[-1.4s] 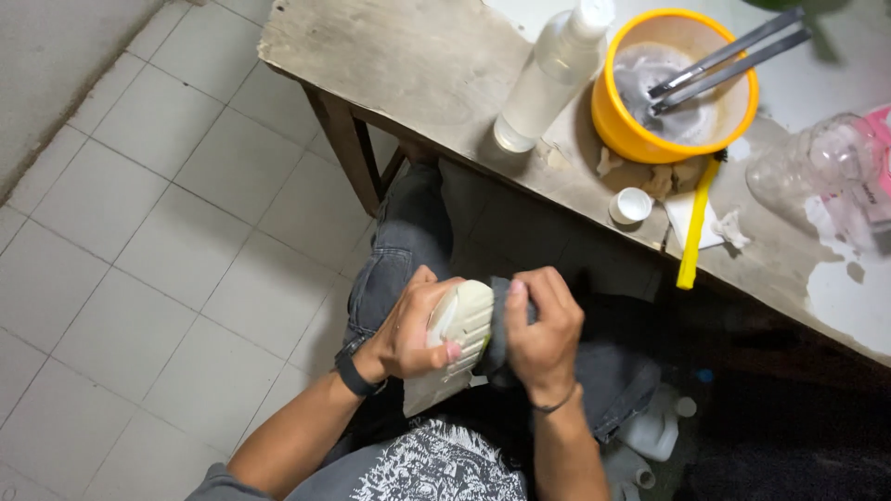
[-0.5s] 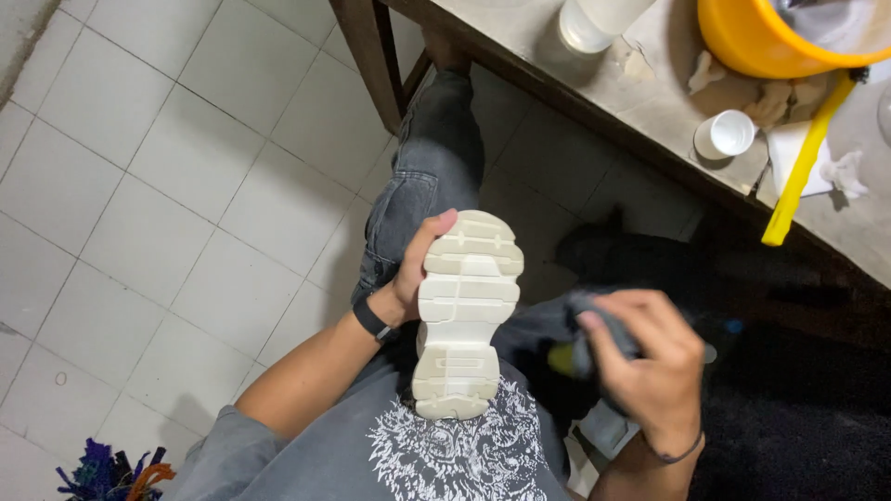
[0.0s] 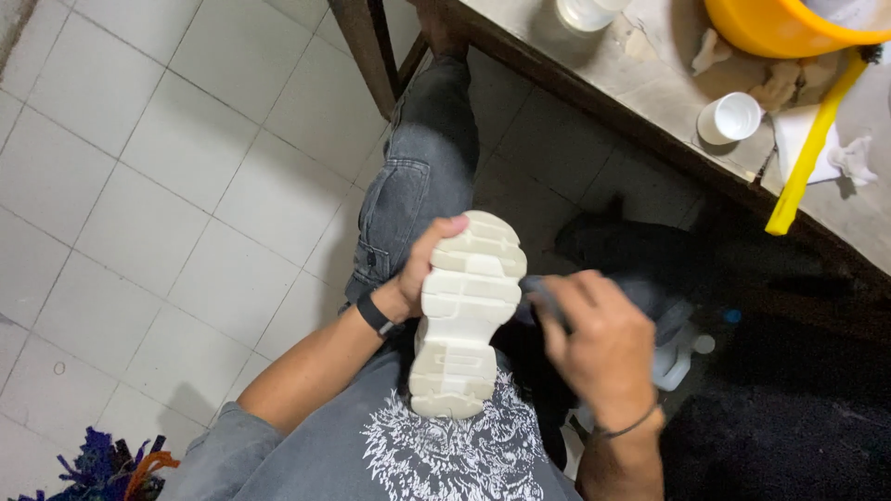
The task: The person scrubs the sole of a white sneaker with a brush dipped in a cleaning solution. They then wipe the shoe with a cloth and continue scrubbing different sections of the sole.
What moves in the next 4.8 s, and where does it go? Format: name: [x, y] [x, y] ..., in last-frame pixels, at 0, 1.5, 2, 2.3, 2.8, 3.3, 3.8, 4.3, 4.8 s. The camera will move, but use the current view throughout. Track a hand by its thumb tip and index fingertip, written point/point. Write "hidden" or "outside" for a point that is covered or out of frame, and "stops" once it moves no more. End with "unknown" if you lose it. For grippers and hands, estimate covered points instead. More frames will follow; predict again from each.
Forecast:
white sneaker: [464, 315] [529, 329] [566, 298] [567, 295] [516, 280] [489, 321] [490, 317] [494, 322] [500, 324]
dark gray cloth: [546, 301] [574, 265] outside outside stops
black toothbrush: outside outside outside outside outside outside [592, 277] [565, 284] [562, 283]
left hand: [473, 215]/[503, 244] [529, 332]/[560, 219] [558, 252]/[585, 208] [546, 220]/[585, 188] [452, 146]/[540, 184] [479, 216]/[520, 235] [469, 234]/[522, 256] [507, 252]/[516, 238] [513, 253]/[523, 247]
right hand: [536, 300]/[535, 283] [554, 254]/[546, 240] outside outside outside outside [620, 274]/[627, 262] [557, 250]/[584, 282] [554, 246]/[578, 280]

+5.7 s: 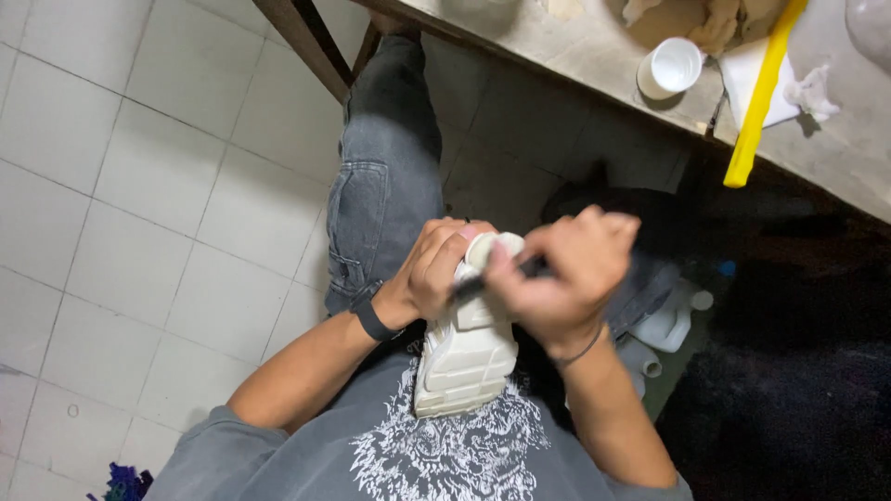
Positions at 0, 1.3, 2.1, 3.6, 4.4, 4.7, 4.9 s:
white sneaker: [466, 331] [471, 337] [478, 338] [476, 343] stops
black toothbrush: [512, 271] [536, 261] [567, 236] [541, 279] [570, 249] [554, 266] [570, 255]
left hand: [468, 227]/[479, 266] [483, 234]/[485, 278] [491, 233]/[483, 277] [487, 239]/[484, 284] [491, 244]/[498, 288] [486, 243]/[495, 283] [482, 241]/[493, 286]
right hand: [508, 224]/[538, 258] [515, 225]/[550, 258] [541, 211]/[576, 243] [528, 234]/[565, 266] [536, 225]/[575, 258] [531, 230]/[569, 262] [536, 234]/[571, 268]

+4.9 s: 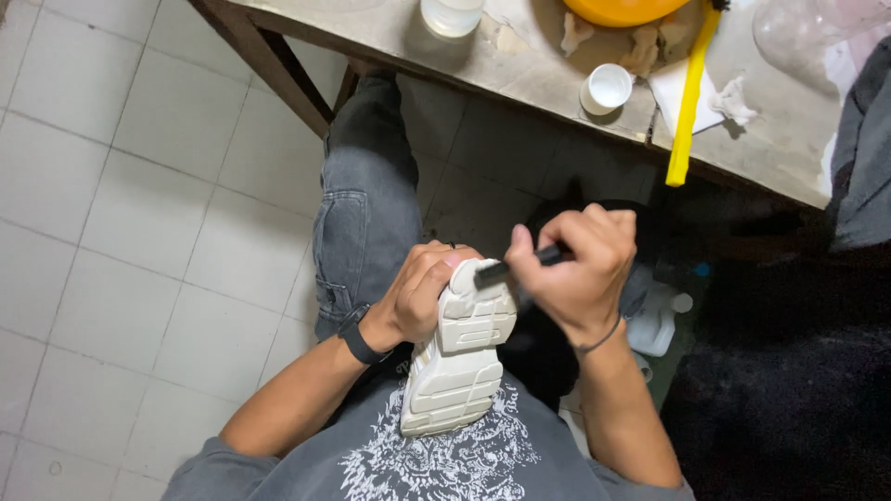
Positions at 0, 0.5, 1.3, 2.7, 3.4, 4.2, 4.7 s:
white sneaker: [457, 351] [453, 345] [448, 342] [458, 341] [463, 349] [437, 305] [388, 283]
black toothbrush: [537, 259] [538, 268] [515, 282] [523, 273] [531, 277] [593, 250] [468, 261]
left hand: [457, 251]/[471, 294] [451, 240]/[465, 281] [436, 247]/[460, 279] [442, 250]/[475, 278] [459, 257]/[487, 291] [382, 247]/[430, 245] [352, 299]/[381, 248]
right hand: [506, 242]/[540, 271] [514, 243]/[544, 274] [503, 247]/[532, 275] [503, 242]/[530, 274] [517, 237]/[547, 270] [579, 219]/[604, 259] [448, 234]/[464, 265]

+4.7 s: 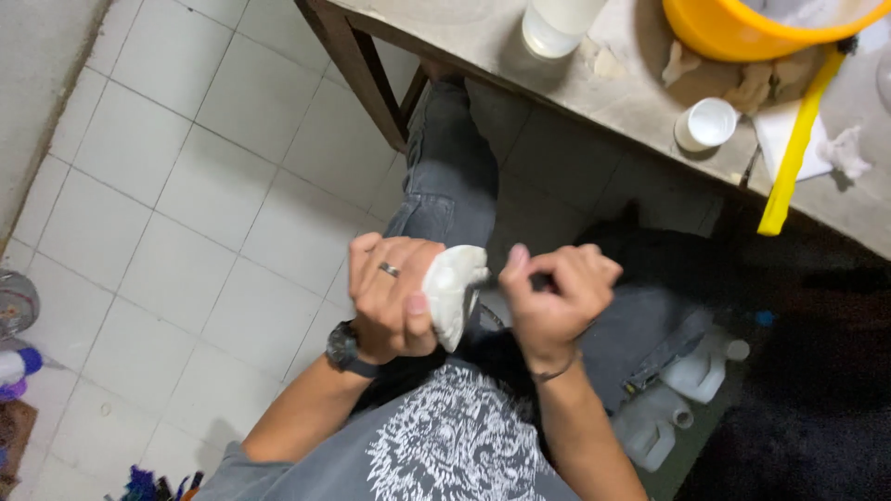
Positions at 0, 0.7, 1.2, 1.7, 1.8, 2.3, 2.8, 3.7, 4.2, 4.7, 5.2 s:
white sneaker: [452, 295] [460, 299] [461, 305] [461, 303] [461, 309] [449, 308] [462, 311] [467, 318] [465, 314] [458, 316] [453, 314]
black toothbrush: [529, 281] [551, 284] [562, 254] [558, 263] [561, 270] [549, 257] [533, 294] [535, 302] [544, 282] [556, 269] [556, 279]
left hand: [418, 308]/[447, 259] [434, 313]/[455, 261] [437, 319]/[460, 266] [438, 323]/[460, 268] [433, 326]/[458, 270] [423, 334]/[447, 271] [436, 335]/[462, 277] [443, 337]/[467, 282] [442, 331]/[465, 277] [435, 334]/[460, 277] [420, 330]/[452, 278]
right hand: [513, 252]/[524, 285] [532, 245]/[549, 292] [544, 222]/[565, 268] [543, 234]/[561, 275] [545, 235]/[564, 277] [541, 231]/[552, 272] [517, 261]/[537, 301] [526, 260]/[554, 305] [526, 252]/[552, 292] [543, 241]/[565, 280] [540, 244]/[555, 286]

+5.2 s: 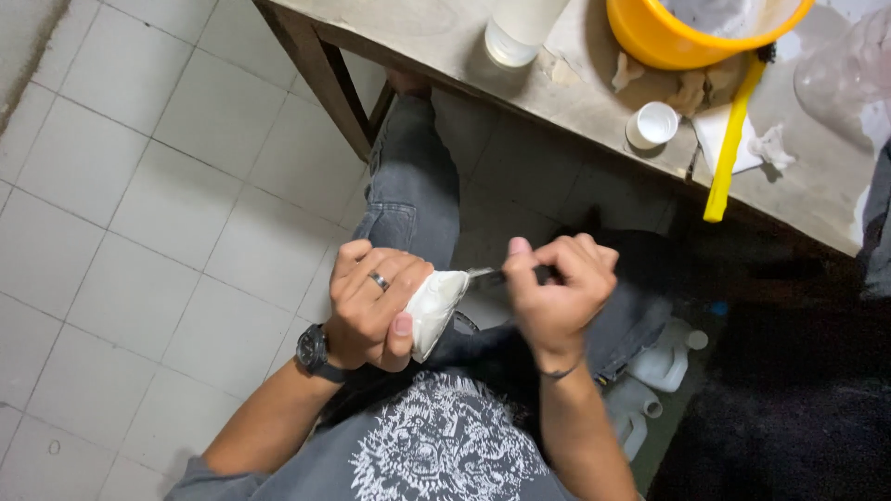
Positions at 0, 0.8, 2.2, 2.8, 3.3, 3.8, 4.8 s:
white sneaker: [434, 310] [445, 350] [466, 355] [458, 319] [470, 346] stops
black toothbrush: [529, 276] [579, 251] [563, 295] [642, 220] outside outside [575, 305]
left hand: [403, 325]/[432, 277] [436, 261]/[457, 258] [465, 265]/[477, 261] [447, 216]/[469, 211] [461, 246]/[491, 251] [468, 240]/[507, 265] [469, 248]/[496, 269]
right hand: [514, 243]/[529, 282] [561, 229]/[579, 255] [552, 273]/[565, 307] [661, 227]/[676, 220] outside [890, 12]/[890, 3] [565, 278]/[587, 310]

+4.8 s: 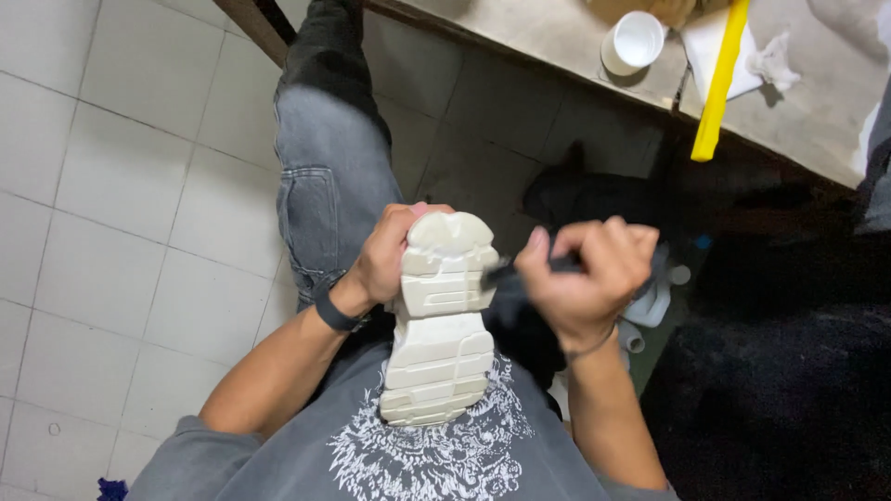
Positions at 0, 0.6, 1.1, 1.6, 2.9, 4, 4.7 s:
white sneaker: [441, 319] [432, 317] [446, 319] [444, 331] [452, 343] [446, 341] [446, 333]
black toothbrush: [544, 266] [532, 277] [541, 245] [507, 293] [522, 308] [505, 319] [538, 275]
left hand: [425, 207]/[458, 228] [419, 219]/[445, 228] [440, 229]/[459, 228] [445, 237]/[463, 244] [479, 257]/[482, 254] [442, 229]/[439, 276] [425, 230]/[426, 274]
right hand: [532, 236]/[557, 270] [521, 235]/[542, 270] [523, 223]/[547, 256] [497, 261]/[529, 283] [498, 271]/[537, 283] [502, 271]/[530, 291] [521, 253]/[547, 276]

